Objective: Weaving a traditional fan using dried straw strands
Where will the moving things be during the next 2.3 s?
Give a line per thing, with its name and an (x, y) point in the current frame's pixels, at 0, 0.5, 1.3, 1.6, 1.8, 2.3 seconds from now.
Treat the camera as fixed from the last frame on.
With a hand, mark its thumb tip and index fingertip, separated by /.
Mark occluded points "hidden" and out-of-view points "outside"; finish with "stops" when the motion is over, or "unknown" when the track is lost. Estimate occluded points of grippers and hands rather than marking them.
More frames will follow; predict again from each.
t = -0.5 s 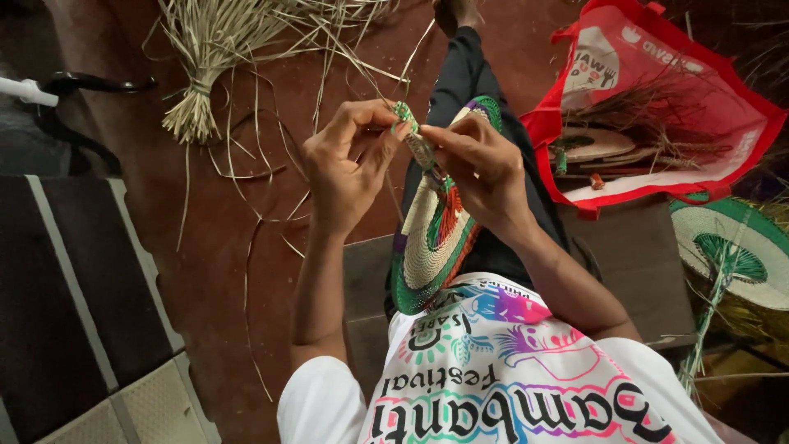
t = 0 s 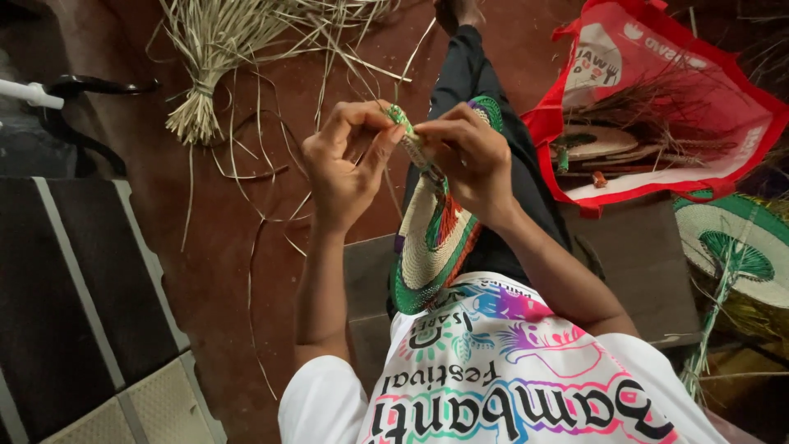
left hand: (402, 126)/(389, 125) (382, 133)/(378, 127) (408, 150)/(405, 157) (424, 159)/(413, 164) (395, 135)/(382, 142) (391, 136)/(380, 131)

